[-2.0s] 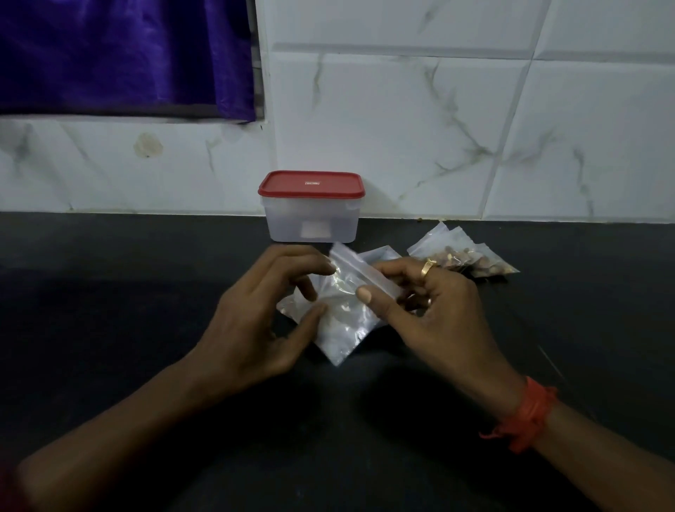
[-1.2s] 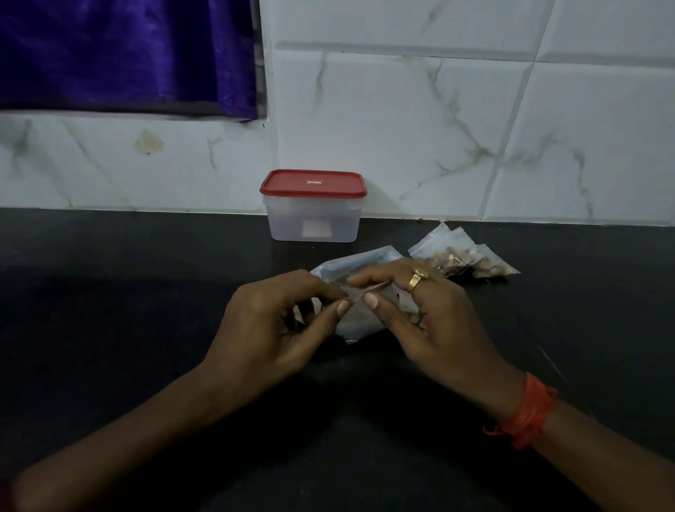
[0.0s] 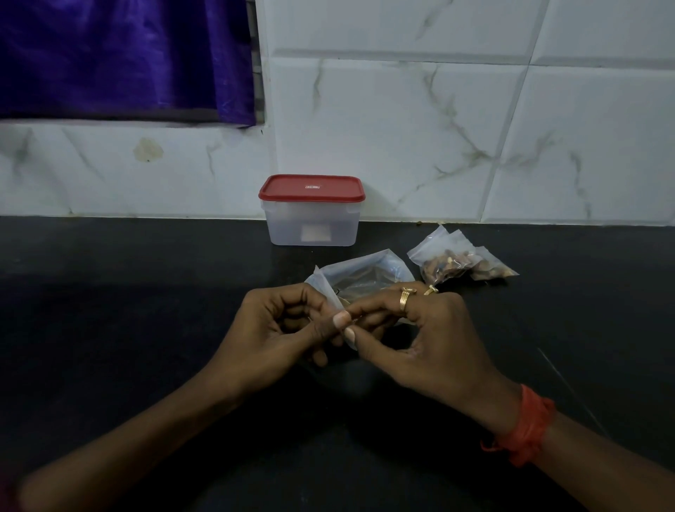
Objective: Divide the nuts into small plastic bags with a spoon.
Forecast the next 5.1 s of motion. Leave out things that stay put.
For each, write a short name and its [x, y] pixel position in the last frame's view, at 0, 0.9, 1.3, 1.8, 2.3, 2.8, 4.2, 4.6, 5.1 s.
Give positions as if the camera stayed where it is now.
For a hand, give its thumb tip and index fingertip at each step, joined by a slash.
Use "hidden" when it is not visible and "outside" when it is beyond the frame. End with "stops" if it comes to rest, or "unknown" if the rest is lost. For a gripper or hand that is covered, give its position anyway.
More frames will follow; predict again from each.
small clear zip bag: [335, 300] [344, 300] [336, 301] [350, 289] [340, 296] [334, 321] [287, 289] [285, 292] [285, 297]
small wooden spoon: hidden hidden hidden hidden hidden hidden [358, 295] [378, 296] [358, 308]
left hand: [341, 321]/[338, 325] [346, 328]/[337, 341] [351, 327]/[344, 326] [305, 288]/[310, 269] [299, 284]/[292, 262] [354, 364]/[352, 281] [316, 296]/[299, 259] [301, 294]/[298, 257] [302, 296]/[301, 264]
right hand: [349, 329]/[343, 310] [380, 299]/[365, 300] [365, 307]/[354, 299] [380, 294]/[363, 283] [381, 297]/[367, 285] [357, 330]/[356, 316] [383, 298]/[378, 278] [400, 268]/[391, 264] [383, 286]/[374, 283]

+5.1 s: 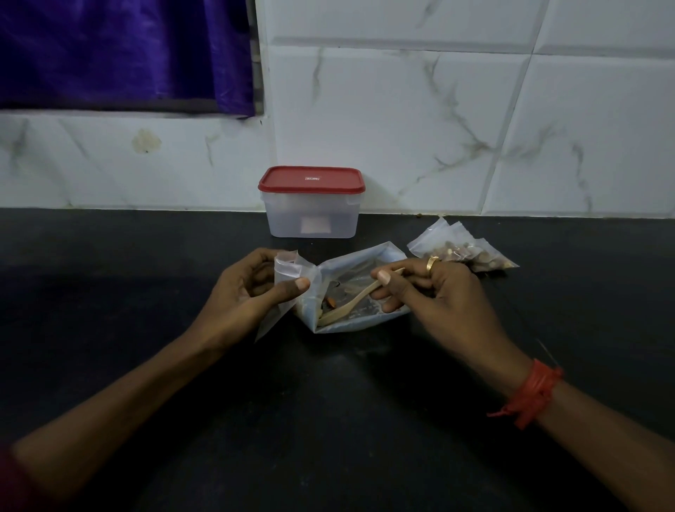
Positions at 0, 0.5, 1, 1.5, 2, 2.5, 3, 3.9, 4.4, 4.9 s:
small clear zip bag: [285, 287] [284, 285] [282, 281] [293, 285] [297, 296] [293, 291] [292, 284] stops
large plastic bag of nuts: [352, 288] [351, 291] [350, 297] [362, 291] [368, 292] [357, 297] stops
small wooden spoon: [358, 299] [356, 293] [353, 302] [375, 289] [387, 278] [350, 275] [349, 267] [393, 271] [378, 280] [392, 272]
left hand: [301, 286]/[300, 254] [305, 286]/[302, 256] [298, 283]/[299, 256] [314, 302]/[307, 257] [323, 318]/[318, 266] [321, 306]/[314, 261] [309, 294]/[308, 257] [321, 302]/[311, 260] [310, 291]/[305, 254] [305, 284]/[307, 254]
right hand: [383, 276]/[374, 274] [380, 288]/[372, 277] [369, 312]/[361, 294] [402, 279]/[394, 276] [433, 253]/[421, 257] [375, 285]/[367, 269] [383, 276]/[375, 262] [412, 261]/[406, 254] [398, 268]/[388, 260] [413, 252]/[404, 247]

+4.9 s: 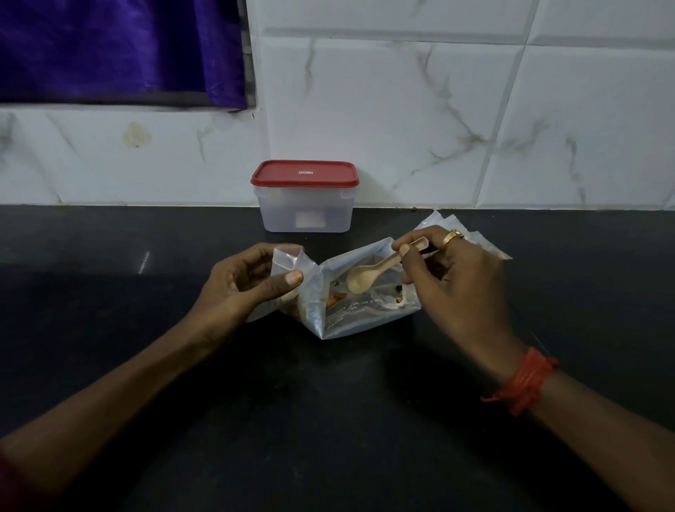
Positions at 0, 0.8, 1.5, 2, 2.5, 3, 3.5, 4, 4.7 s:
small clear zip bag: [283, 279] [272, 273] [279, 280] [267, 276] [263, 312] [266, 310] [265, 309] [266, 307] [269, 311]
large plastic bag of nuts: [354, 290] [344, 288] [344, 298] [341, 301] [351, 290] [354, 286] [351, 283] [348, 275] [348, 272]
small wooden spoon: [385, 265] [362, 282] [359, 280] [357, 281] [358, 285] [368, 286] [355, 292] [360, 284] [310, 293]
left hand: [297, 277]/[300, 248] [278, 259]/[291, 241] [289, 272]/[303, 248] [272, 279]/[294, 251] [273, 309]/[296, 295] [281, 311]/[296, 287] [281, 308]/[293, 285] [280, 309]/[291, 280] [305, 318]/[302, 268]
right hand: [406, 245]/[397, 239] [383, 258]/[374, 255] [374, 268]/[364, 262] [377, 269]/[365, 262] [374, 270]/[365, 266] [390, 258]/[378, 262] [385, 276]/[371, 280] [399, 269]/[384, 273] [350, 304]/[328, 286]

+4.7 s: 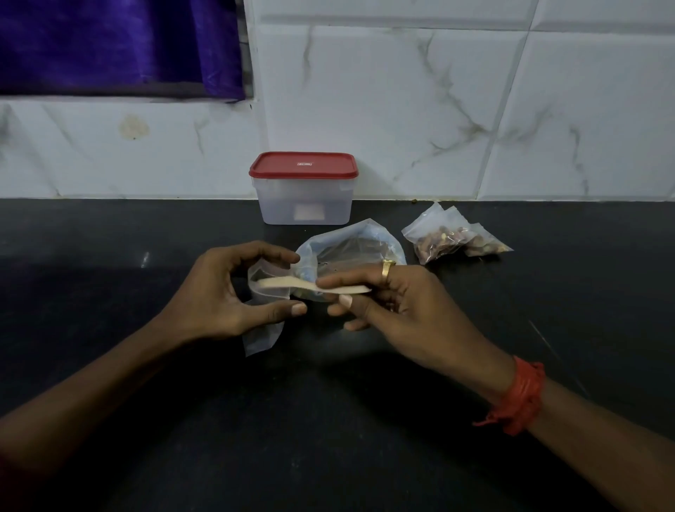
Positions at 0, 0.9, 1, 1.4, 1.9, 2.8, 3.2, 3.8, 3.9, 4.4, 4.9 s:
small clear zip bag: [267, 303] [276, 306] [280, 317] [292, 340] stops
large plastic bag of nuts: [348, 254] [348, 254] [348, 254] [348, 254] [336, 262] [320, 265] [322, 264] [329, 265] [330, 268] [332, 265] [348, 277]
small wooden spoon: [308, 285] [367, 240] [380, 236] [400, 246] [366, 254] [335, 272] [338, 275] [348, 265] [348, 262] [323, 282] [366, 251]
left hand: [302, 310]/[300, 260] [289, 329]/[310, 303] [296, 337]/[320, 303] [310, 297]/[310, 266] [277, 283]/[285, 259] [266, 249]/[272, 239] [265, 252]/[273, 243] [295, 256]/[294, 244] [306, 268]/[303, 245] [293, 262]/[300, 230] [299, 277]/[296, 241]
right hand: [347, 295]/[325, 278] [409, 238]/[391, 232] [420, 234]/[403, 227] [416, 239]/[416, 233] [384, 260]/[382, 246] [355, 286]/[352, 270] [362, 285]/[355, 271] [371, 270]/[361, 252] [373, 267]/[358, 248] [361, 287]/[333, 279] [401, 247]/[385, 240]

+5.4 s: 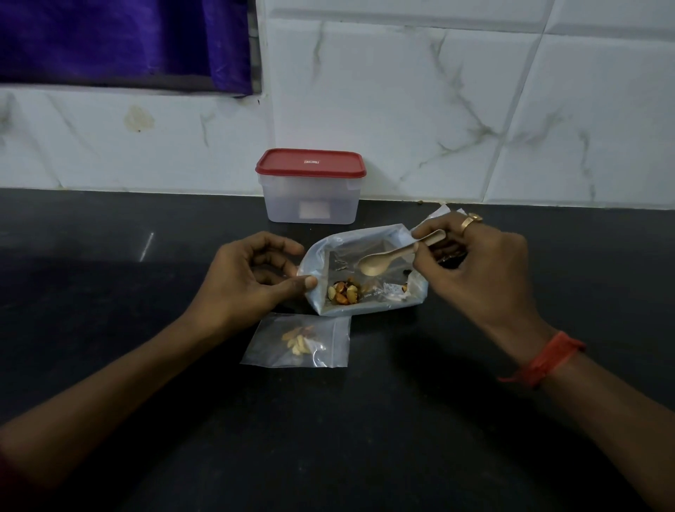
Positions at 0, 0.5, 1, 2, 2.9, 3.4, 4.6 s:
large plastic bag of nuts: [360, 272] [355, 270] [344, 273] [338, 261] [345, 263] [357, 270] [360, 266]
small wooden spoon: [399, 252] [411, 246] [402, 271] [387, 258] [397, 255] [400, 272] [367, 271]
left hand: [313, 287]/[301, 254] [336, 236]/[335, 220] [395, 258]/[416, 248] [382, 224]/[393, 214] [385, 219]/[400, 215] [388, 210]/[408, 197] [317, 234]/[308, 235]
right hand: [416, 244]/[418, 226] [424, 242]/[429, 236] [414, 264]/[407, 260] [403, 266]/[388, 263] [398, 264]/[392, 258] [404, 270]/[397, 271] [395, 269]/[378, 270]

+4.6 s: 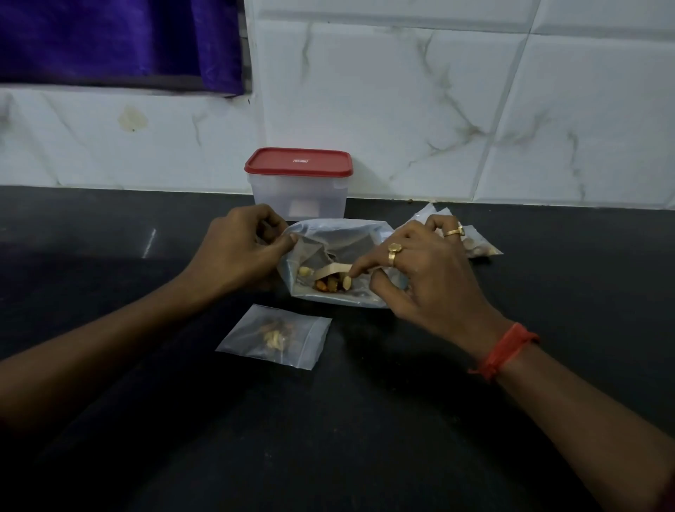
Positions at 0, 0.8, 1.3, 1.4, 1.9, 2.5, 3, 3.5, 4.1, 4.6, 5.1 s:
small clear zip bag: [275, 337] [275, 337] [275, 337] [281, 337] [291, 325] [280, 298] [281, 298] [281, 290] [283, 281] stops
small wooden spoon: [342, 268] [358, 252] [385, 249] [392, 258] [382, 270] [385, 259] [379, 267] [365, 273] [372, 245] [348, 249] [342, 234]
left hand: [297, 232]/[289, 232] [302, 232]/[289, 233] [294, 363]/[305, 303] [294, 372]/[313, 300] [307, 361]/[313, 300] [296, 311]/[306, 272] [296, 310]/[305, 265] [295, 305]/[299, 264] [294, 289]/[292, 264] [311, 294]/[302, 262] [307, 294]/[300, 256]
right hand: [368, 267]/[354, 267] [388, 246]/[371, 249] [409, 226]/[394, 232] [416, 221]/[405, 230] [405, 237]/[397, 246] [406, 236]/[395, 239] [409, 237]/[389, 247] [398, 251]/[378, 258] [418, 231]/[395, 233] [380, 233]/[364, 218] [383, 233]/[374, 219]

